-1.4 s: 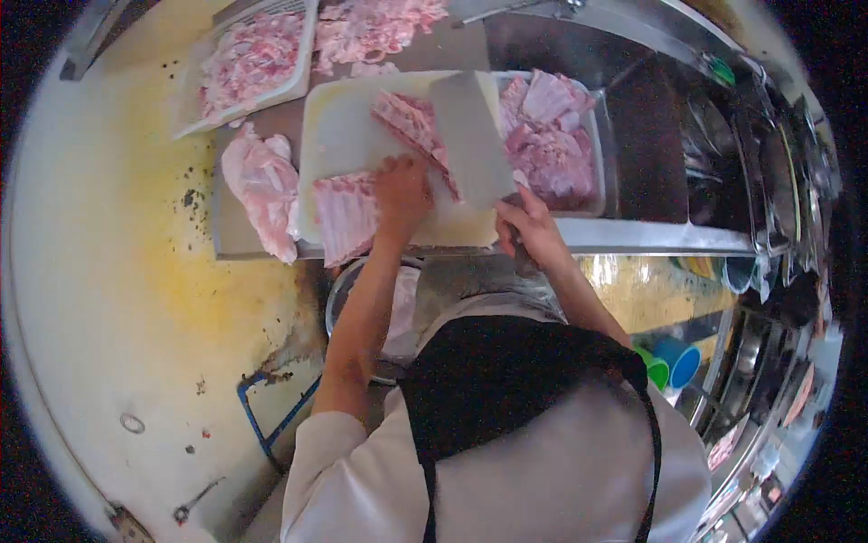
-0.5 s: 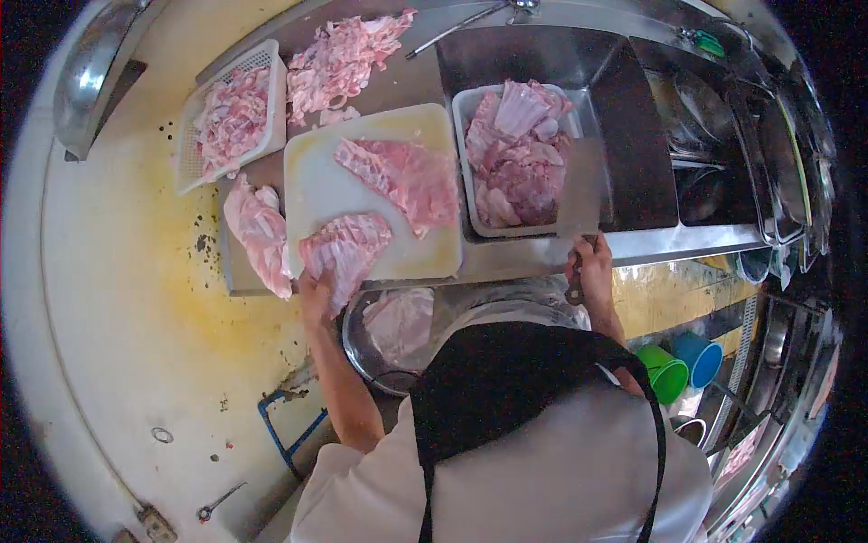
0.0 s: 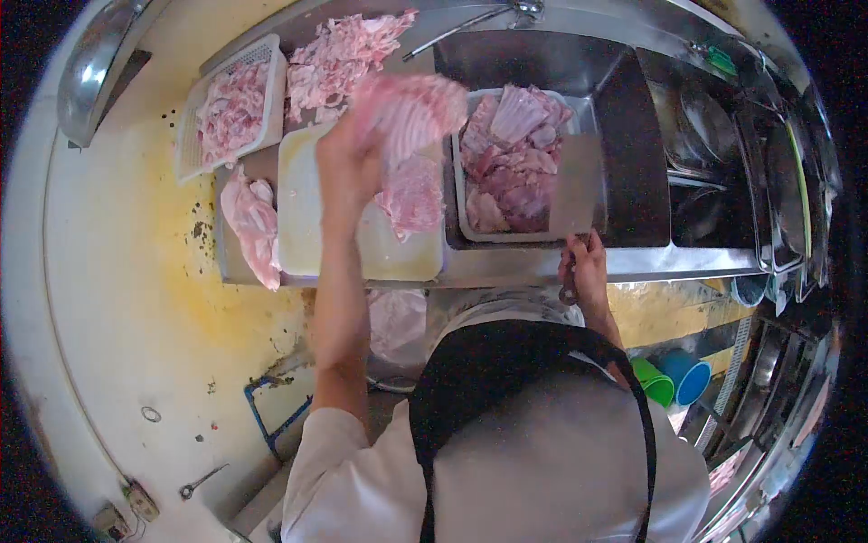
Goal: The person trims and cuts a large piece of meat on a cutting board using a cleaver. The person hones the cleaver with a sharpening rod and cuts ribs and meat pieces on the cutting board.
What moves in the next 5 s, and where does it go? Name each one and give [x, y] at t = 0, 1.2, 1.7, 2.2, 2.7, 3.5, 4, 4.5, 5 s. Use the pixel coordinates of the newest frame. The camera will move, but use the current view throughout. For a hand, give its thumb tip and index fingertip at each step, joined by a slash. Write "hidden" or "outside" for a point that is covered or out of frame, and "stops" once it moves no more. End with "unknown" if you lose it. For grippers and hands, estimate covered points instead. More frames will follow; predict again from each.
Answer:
steel cleaver: [575, 187] [517, 199] [522, 167] [475, 178] [434, 162] [425, 241] [410, 263] [390, 194] [375, 226]
rack of ribs: [407, 115] [526, 116] stops
long tapered piece of meat: [411, 197] [378, 180] [383, 163] [404, 177] [394, 177] [413, 172] [403, 179] [415, 176] [402, 181]
left hand: [379, 137]/[376, 110] [348, 153]/[345, 134] [311, 192]/[303, 177] [417, 191]/[414, 174] [408, 192]/[406, 183] [372, 193]/[373, 194] [331, 193]/[331, 191] [327, 184]/[330, 195] [293, 208]/[296, 211]
right hand: [571, 233]/[571, 237] [521, 246]/[525, 247] [534, 223]/[536, 216] [498, 225]/[500, 220] [444, 205]/[447, 203] [446, 283]/[450, 273] [440, 299]/[438, 287] [402, 237]/[405, 234] [389, 272]/[392, 260]

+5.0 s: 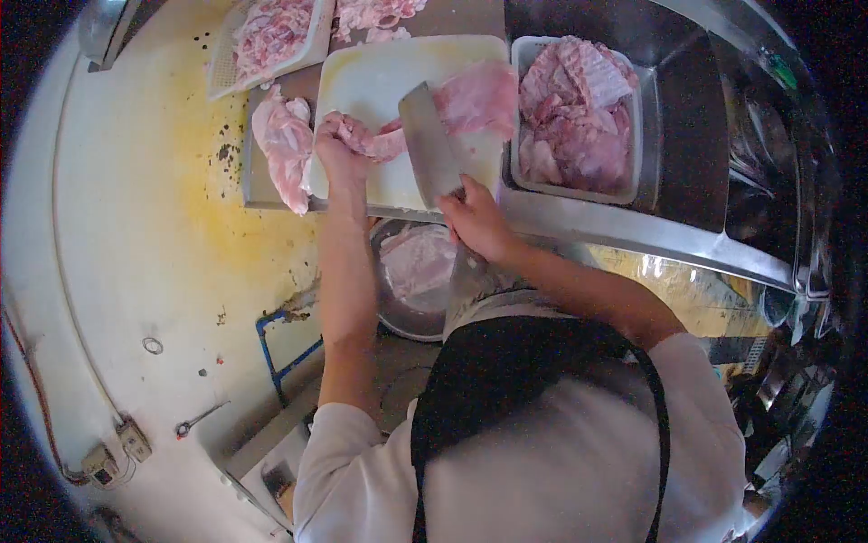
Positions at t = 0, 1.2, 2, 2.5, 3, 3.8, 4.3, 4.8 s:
steel cleaver: [429, 147] [386, 207] [404, 204] [461, 175] [425, 138] [386, 201] [417, 189] [532, 170]
long tapered piece of meat: [464, 103] [425, 122] [431, 119] [456, 108] [465, 106] [450, 114] stops
narrow bony strip of meat: hidden [319, 170] [234, 147] [305, 145] stops
small meat trimming: hidden hidden hidden hidden hidden [317, 141] [212, 186] [383, 2]
left hand: [334, 121]/[338, 123] [247, 164]/[258, 171] [203, 138]/[214, 143] [416, 135]/[411, 134] [397, 127]/[399, 128] [319, 127]/[322, 131] [172, 183]/[205, 148] [397, 5]/[405, 1]
right hand: [439, 199]/[443, 188] [394, 262]/[408, 251] [430, 255]/[438, 240] [464, 235]/[474, 224] [421, 193]/[431, 188] [403, 242]/[410, 234] [439, 241]/[448, 225] [533, 237]/[539, 222]

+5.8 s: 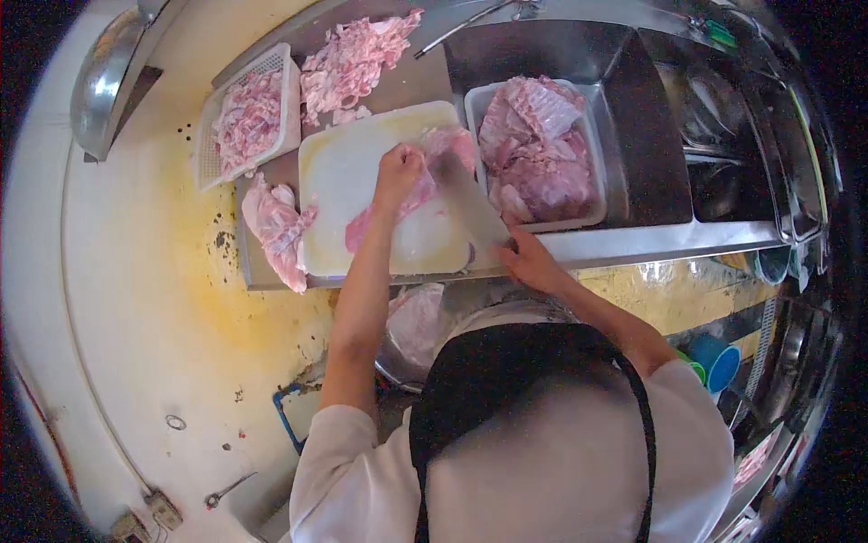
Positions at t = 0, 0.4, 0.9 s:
steel cleaver: [471, 204] [431, 144] [424, 151]
left hand: [417, 156]/[421, 160] [413, 156]/[420, 162] [394, 158]/[402, 161]
right hand: [492, 241]/[494, 223] [460, 192]/[462, 183] [454, 195]/[453, 179]

